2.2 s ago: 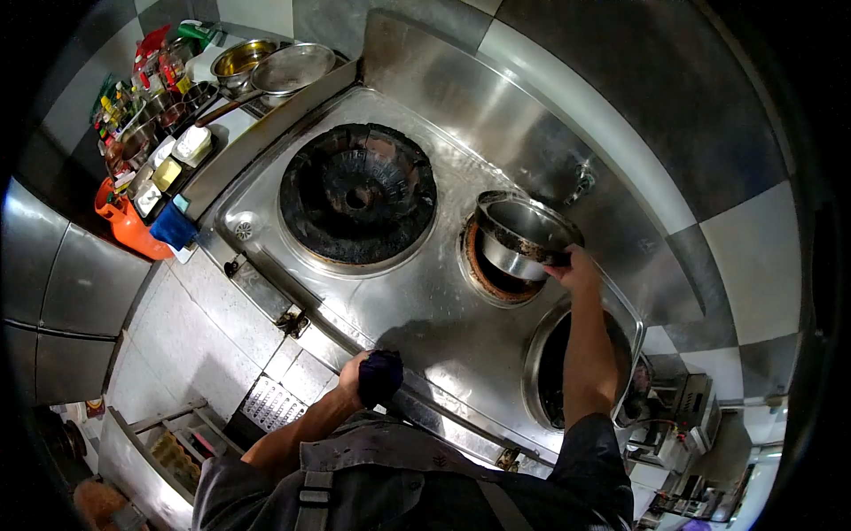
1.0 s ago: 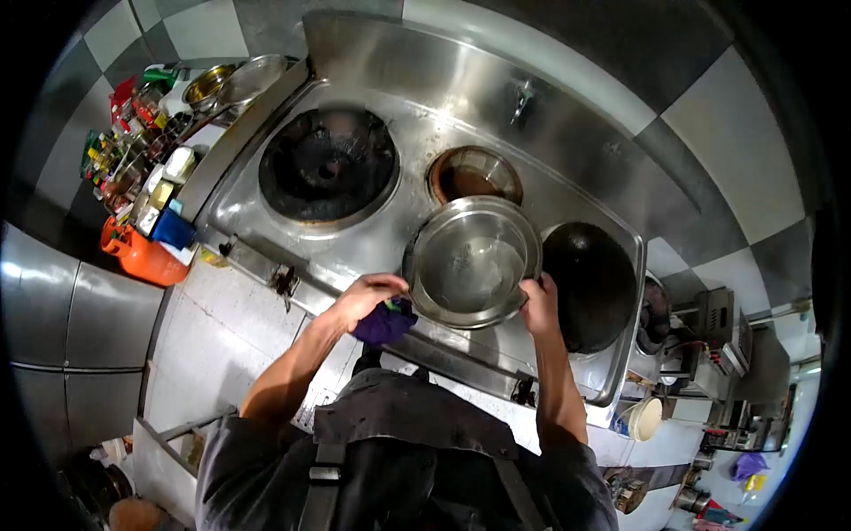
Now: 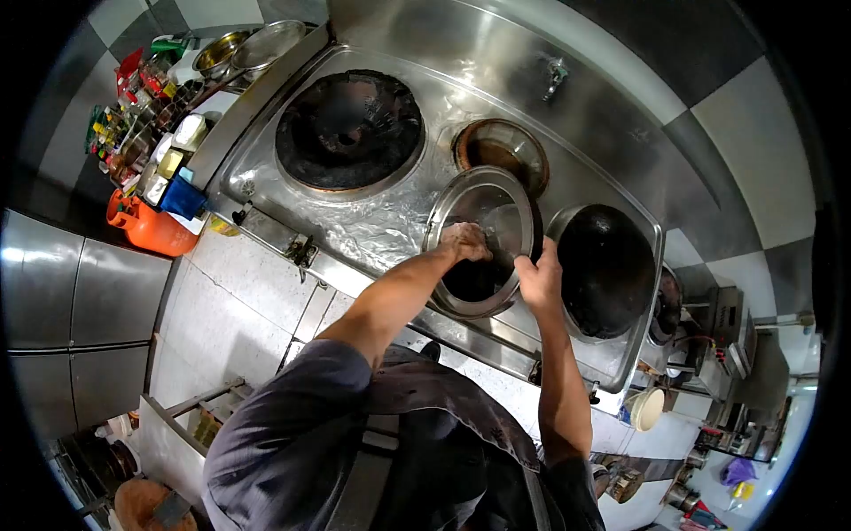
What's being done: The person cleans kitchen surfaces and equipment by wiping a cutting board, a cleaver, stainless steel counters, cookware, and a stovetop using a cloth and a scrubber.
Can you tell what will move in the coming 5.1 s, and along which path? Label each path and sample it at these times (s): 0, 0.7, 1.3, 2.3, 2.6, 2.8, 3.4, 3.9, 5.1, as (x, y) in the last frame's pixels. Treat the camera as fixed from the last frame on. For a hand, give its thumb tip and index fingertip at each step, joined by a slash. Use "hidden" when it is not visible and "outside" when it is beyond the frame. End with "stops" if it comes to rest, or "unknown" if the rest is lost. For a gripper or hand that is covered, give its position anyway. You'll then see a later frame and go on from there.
stainless steel pot: (481, 240) (473, 221) (458, 198) (454, 190) (443, 198) (460, 193) (525, 165) (504, 158) (504, 158)
purple cloth with steel wool scrubber: (472, 272) (405, 239) (383, 247) (372, 248) (369, 249) (369, 251) (360, 259) (384, 266) (470, 324)
left hand: (491, 257)/(473, 247) (418, 216)/(414, 214) (390, 220)/(386, 222) (377, 222)/(374, 223) (375, 222)/(376, 225) (375, 225)/(375, 223) (365, 230)/(365, 233) (390, 236)/(386, 239) (473, 294)/(464, 316)
right hand: (521, 254)/(536, 233) (500, 226)/(518, 206) (479, 241)/(491, 200) (461, 256)/(471, 215) (449, 266)/(456, 228) (461, 259)/(477, 221) (545, 189)/(550, 191) (465, 229)/(458, 233) (550, 337)/(551, 339)

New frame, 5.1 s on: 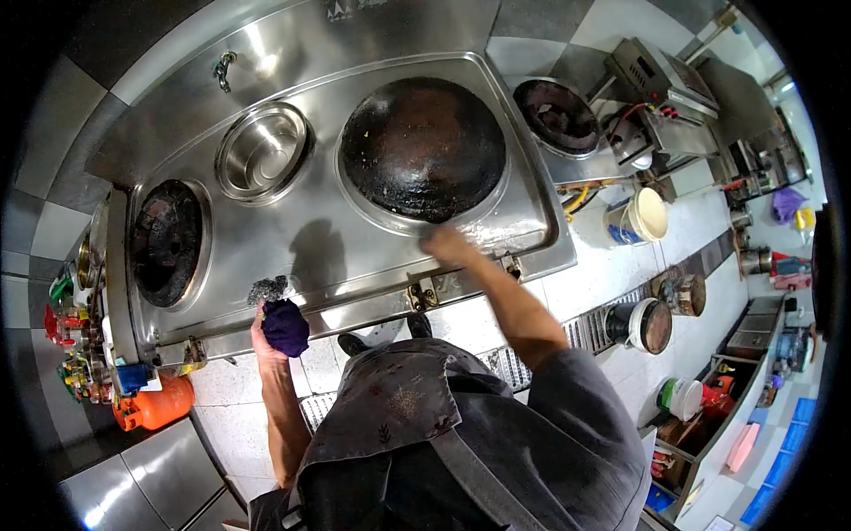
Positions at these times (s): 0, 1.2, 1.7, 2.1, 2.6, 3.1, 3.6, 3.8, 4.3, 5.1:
purple cloth with steel wool scrubber: (282, 319) (272, 334) (270, 330) (263, 339) (256, 348) (246, 360) (230, 387) (225, 397) (221, 439) (190, 429)
left hand: (262, 296)/(270, 318) (247, 316)/(260, 328) (246, 319)/(254, 312) (237, 326)/(249, 328) (233, 338)/(236, 333) (224, 356)/(226, 347) (209, 382)/(212, 376) (206, 393)/(208, 390) (205, 439)/(205, 432) (179, 428)/(179, 424)
right hand: (423, 249)/(433, 248) (468, 228)/(483, 222) (338, 278)/(346, 272) (511, 231)/(532, 231) (274, 276)/(279, 277) (431, 260)/(443, 259) (269, 288)/(267, 275) (358, 269)/(366, 268) (197, 317)/(197, 313) (184, 324)/(184, 324)

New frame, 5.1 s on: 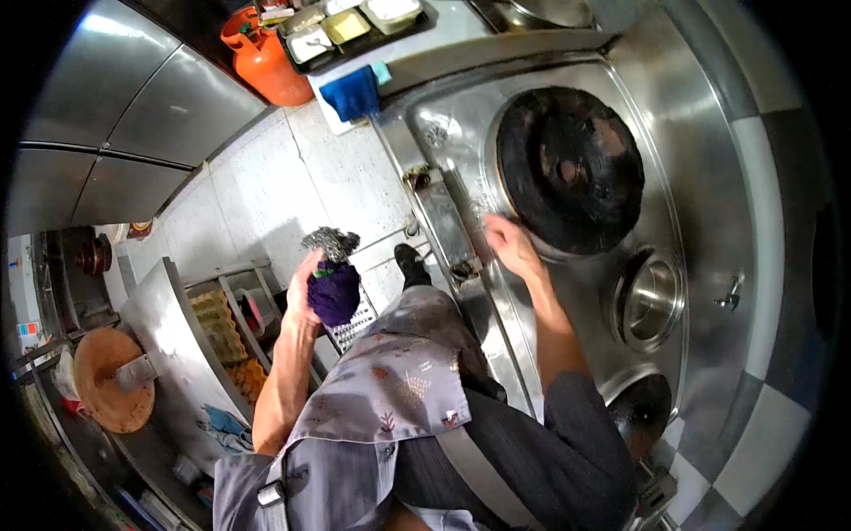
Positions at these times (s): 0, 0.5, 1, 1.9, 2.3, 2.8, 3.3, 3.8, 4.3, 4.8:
purple cloth with steel wool scrubber: (334, 283) (317, 272) (309, 275) (314, 274) (315, 283) (318, 307) (324, 381) (335, 408) (358, 452) (293, 489)
left hand: (321, 253)/(327, 250) (301, 241)/(309, 238) (294, 249)/(299, 245) (296, 248)/(304, 243) (293, 257)/(303, 250) (303, 278)/(312, 273) (308, 354)/(321, 366) (314, 386)/(329, 402) (333, 446)/(334, 441) (271, 491)/(275, 486)
right hand: (490, 234)/(483, 223) (365, 173)/(374, 135) (430, 142)/(430, 128) (404, 136)/(401, 133) (457, 167)/(447, 156) (499, 251)/(500, 247) (539, 359)/(557, 359) (561, 317)/(566, 312) (501, 300)/(506, 282) (498, 311)/(501, 292)

